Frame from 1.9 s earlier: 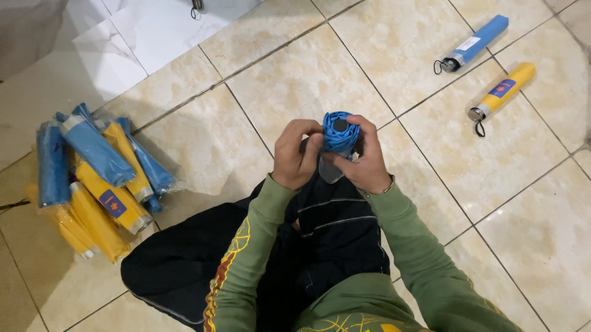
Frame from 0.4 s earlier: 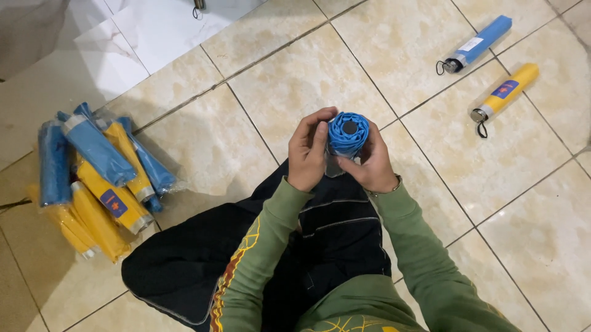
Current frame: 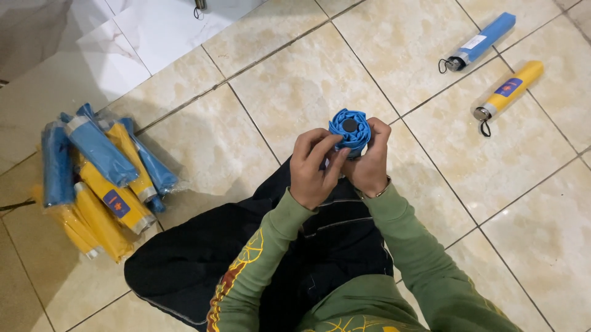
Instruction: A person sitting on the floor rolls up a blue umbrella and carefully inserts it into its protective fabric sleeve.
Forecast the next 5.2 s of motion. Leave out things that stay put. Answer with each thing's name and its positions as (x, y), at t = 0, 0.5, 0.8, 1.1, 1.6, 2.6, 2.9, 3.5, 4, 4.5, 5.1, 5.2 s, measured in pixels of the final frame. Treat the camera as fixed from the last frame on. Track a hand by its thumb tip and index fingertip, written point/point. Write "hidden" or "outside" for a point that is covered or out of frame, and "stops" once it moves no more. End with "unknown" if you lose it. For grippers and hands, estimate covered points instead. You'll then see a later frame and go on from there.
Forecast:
rolled blue and silver umbrella: (349, 137) (348, 138) (348, 138) (348, 137) (348, 133) (345, 133) (347, 136) (345, 136) (342, 137) (337, 137) stops
left hand: (344, 149)/(342, 136) (346, 155)/(351, 153) (352, 153)/(348, 147) (346, 148)/(344, 146) (339, 137)/(342, 134) (341, 149)/(344, 147) (343, 154)/(345, 151) (345, 152)/(346, 144) (340, 155)/(345, 151) (334, 154)/(339, 151) (334, 147)/(331, 148) (333, 145)/(329, 147)
right hand: (329, 148)/(361, 126) (332, 147)/(359, 131) (332, 147)/(359, 132) (331, 146)/(357, 130) (326, 145)/(357, 125) (334, 150)/(354, 130) (335, 148)/(353, 143) (336, 147)/(356, 145) (332, 149)/(352, 150) (329, 150)/(348, 150) stops

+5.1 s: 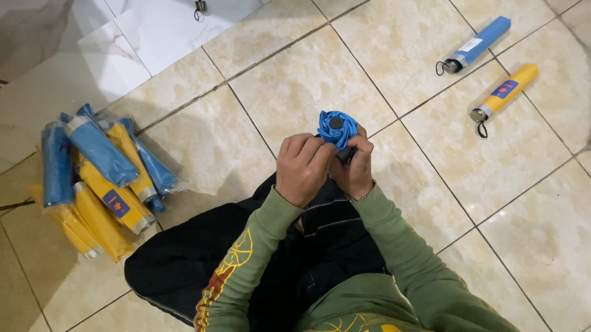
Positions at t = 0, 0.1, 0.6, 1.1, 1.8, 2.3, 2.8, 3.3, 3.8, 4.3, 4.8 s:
left hand: (334, 145)/(332, 147) (333, 144)/(330, 146) (341, 149)/(342, 144) (337, 144)/(337, 141) (336, 144)/(339, 141) (340, 143)/(336, 142) (333, 144)/(332, 135) (329, 139)/(333, 131) (328, 138)/(331, 136) (325, 132)/(330, 136) (331, 140)/(334, 134)
right hand: (330, 147)/(348, 148) (330, 146)/(347, 148) (329, 147)/(350, 146) (330, 143)/(344, 148) (328, 146)/(348, 147) (329, 143)/(351, 145) (331, 145)/(356, 146) (326, 146)/(356, 141) (324, 146)/(353, 141) (323, 144)/(358, 136) (327, 146)/(361, 135)

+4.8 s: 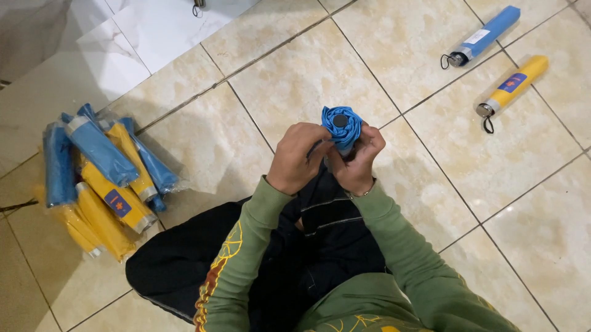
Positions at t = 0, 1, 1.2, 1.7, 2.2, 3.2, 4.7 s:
rolled blue and silver umbrella: (343, 133) (337, 131) (341, 132) (342, 129) (328, 145) (322, 137) (322, 136)
left hand: (330, 140)/(332, 135) (318, 137)/(323, 141) (327, 138)/(327, 135) (333, 143)/(298, 117) (335, 134)/(327, 106) (328, 146)/(276, 105) (352, 149)/(303, 96)
right hand: (327, 145)/(361, 134) (321, 146)/(355, 131) (322, 146)/(359, 128) (315, 140)/(347, 115) (303, 164)/(325, 130) (318, 148)/(340, 127) (311, 150)/(331, 128)

